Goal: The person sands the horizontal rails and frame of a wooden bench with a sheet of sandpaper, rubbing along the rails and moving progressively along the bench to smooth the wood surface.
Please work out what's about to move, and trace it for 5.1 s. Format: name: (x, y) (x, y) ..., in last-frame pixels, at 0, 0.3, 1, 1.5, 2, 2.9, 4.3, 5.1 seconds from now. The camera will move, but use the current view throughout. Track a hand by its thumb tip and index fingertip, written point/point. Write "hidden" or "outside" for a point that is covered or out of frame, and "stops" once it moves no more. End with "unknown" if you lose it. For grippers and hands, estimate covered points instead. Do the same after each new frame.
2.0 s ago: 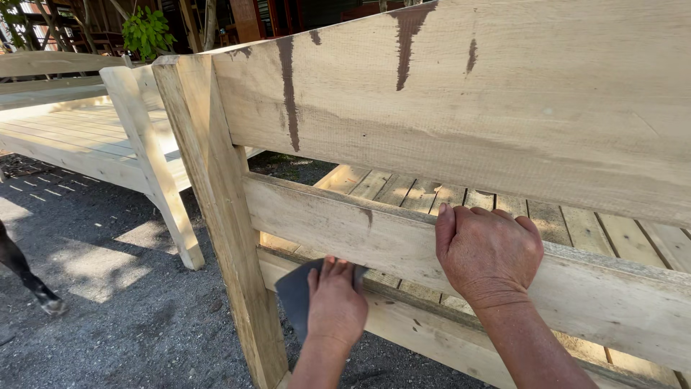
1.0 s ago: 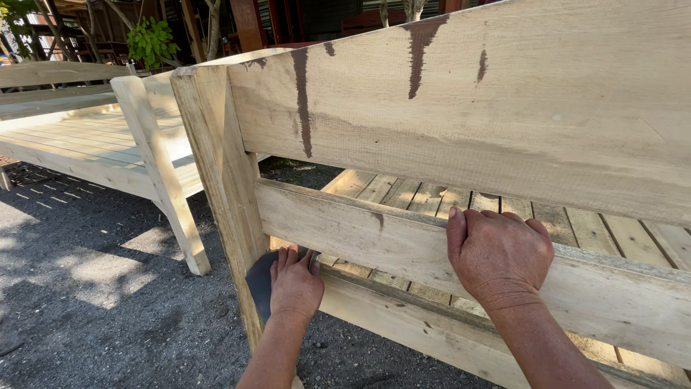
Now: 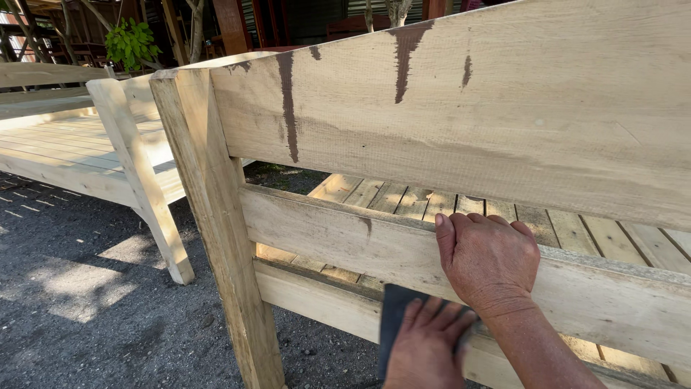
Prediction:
dark gray sandpaper sheet: (405, 316) (330, 308) (335, 309) (295, 287) (273, 285) (308, 306) (371, 330) (325, 303)
left hand: (464, 346)/(466, 317) (385, 311)/(385, 286) (393, 315)/(393, 288) (319, 284)/(299, 264) (295, 273)/(265, 265) (326, 307)/(294, 301) (389, 331)/(356, 314) (361, 305)/(332, 286)
right hand: (442, 216)/(459, 241) (438, 216)/(453, 240) (435, 215)/(452, 241) (440, 214)/(454, 242) (440, 216)/(452, 238) (403, 232)/(411, 207) (447, 329)/(437, 294) (451, 328)/(438, 295)

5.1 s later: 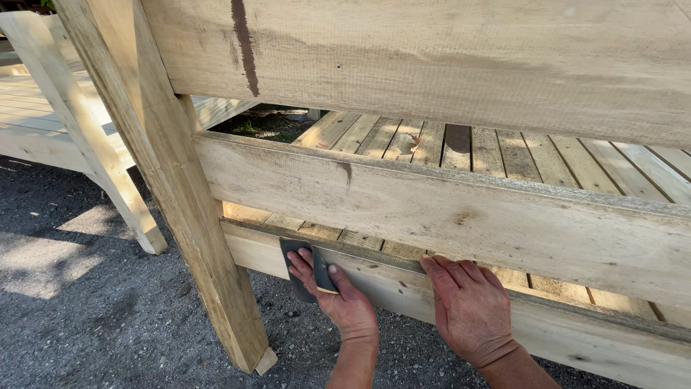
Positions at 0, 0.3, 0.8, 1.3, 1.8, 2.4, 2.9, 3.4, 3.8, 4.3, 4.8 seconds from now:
dark gray sandpaper sheet: (307, 268) (297, 267) (283, 250) (261, 252) (368, 269) (422, 277) (543, 301) (585, 308) (412, 279) (552, 303) (606, 311)
left hand: (345, 269)/(314, 250) (325, 266)/(295, 246) (313, 262)/(292, 234) (313, 251)/(318, 228) (428, 273)/(430, 251) (494, 279)/(482, 269) (630, 327)/(626, 293) (668, 347)/(664, 299) (477, 277)/(471, 249) (636, 329)/(628, 294) outside
right hand: (439, 290)/(426, 256) (493, 289)/(484, 267) (495, 281)/(501, 275) (499, 277)/(500, 272) (650, 284)/(612, 290) outside/(634, 294) outside/(663, 286) outside outside outside outside

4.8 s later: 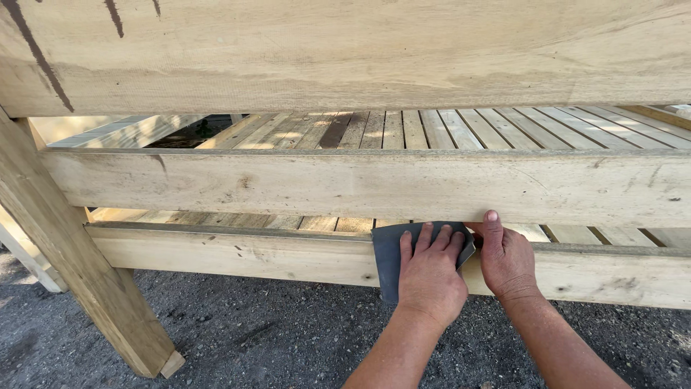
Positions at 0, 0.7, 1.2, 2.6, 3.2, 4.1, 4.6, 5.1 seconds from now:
dark gray sandpaper sheet: (402, 251) (362, 249) (320, 253) (137, 247) (113, 250) (104, 254) (180, 251) (383, 264)
left hand: (451, 267)/(455, 238) (405, 264)/(409, 235) (364, 253)/(365, 231) (185, 234)/(191, 218) (166, 222)/(161, 212) (153, 230)/(145, 222) (233, 233)/(215, 218) (442, 266)/(420, 235)
right hand: (490, 210)/(473, 231) (483, 213)/(464, 226) (450, 211)/(436, 223) (357, 220)/(353, 236) (356, 220)/(352, 235) (350, 226)/(348, 237) (342, 230)/(338, 234) (532, 228)/(512, 246)

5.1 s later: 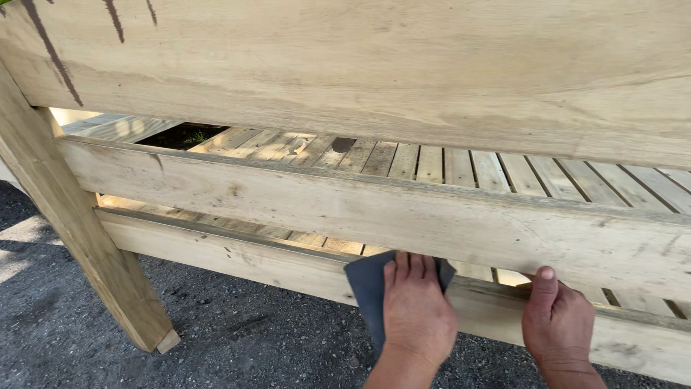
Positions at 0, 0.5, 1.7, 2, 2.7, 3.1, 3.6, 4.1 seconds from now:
dark gray sandpaper sheet: (380, 283) (357, 283) (400, 291) (301, 265) (289, 270) (256, 275) (250, 264) (267, 265)
left hand: (441, 294)/(423, 257) (414, 274)/(404, 252) (458, 303)/(450, 269) (352, 264)/(345, 237) (316, 266)/(284, 258) (273, 274)/(243, 266) (266, 268)/(239, 257) (288, 271)/(263, 254)
right hand: (547, 266)/(524, 279) (516, 267)/(495, 292) (518, 276)/(501, 275) (518, 278)/(505, 276) (399, 272)/(412, 263) (383, 271)/(394, 256) (346, 267)/(363, 251) (333, 266)/(347, 246)

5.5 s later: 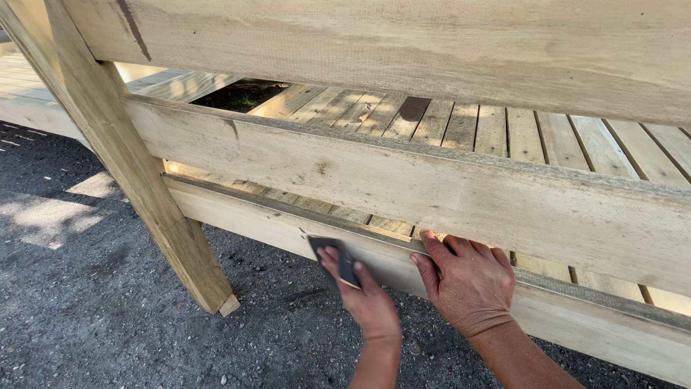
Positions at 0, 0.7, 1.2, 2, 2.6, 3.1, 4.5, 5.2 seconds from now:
dark gray sandpaper sheet: (337, 260) (381, 281) (378, 282) (269, 244) (271, 235) (235, 221) (202, 199) (202, 199)
left hand: (358, 264)/(323, 251) (400, 289)/(371, 267) (396, 288)/(360, 274) (288, 245)/(292, 242) (289, 236)/(273, 226) (253, 221)/(227, 213) (220, 199)/(204, 190) (222, 202)/(201, 191)
right hand: (413, 257)/(426, 236) (415, 256)/(428, 234) (415, 257)/(426, 234) (416, 255)/(427, 235) (349, 237)/(360, 221) (344, 234)/(358, 219) (342, 233)/(356, 219) (316, 225)/(331, 211)

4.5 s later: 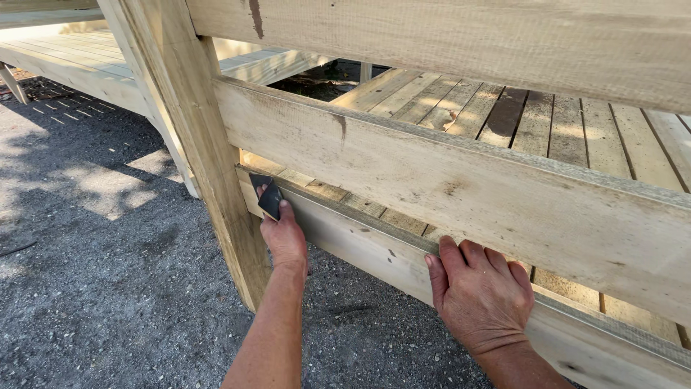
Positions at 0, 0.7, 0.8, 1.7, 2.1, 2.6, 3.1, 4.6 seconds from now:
dark gray sandpaper sheet: (267, 196) (267, 196) (308, 224) (323, 246) (316, 236) (358, 250) (420, 272) (467, 313)
left hand: (286, 198)/(269, 185) (288, 202)/(266, 187) (327, 229)/(302, 209) (342, 249)/(316, 240) (342, 245)/(317, 234) (381, 252)/(343, 240) (459, 274)/(416, 250) (503, 327)/(451, 311)
right hand: (429, 258)/(446, 243) (397, 244)/(414, 229) (397, 243)/(415, 227) (395, 246)/(412, 229) (403, 255)/(408, 224) (534, 298)/(531, 283) outside/(655, 329) (638, 341)/(638, 337)

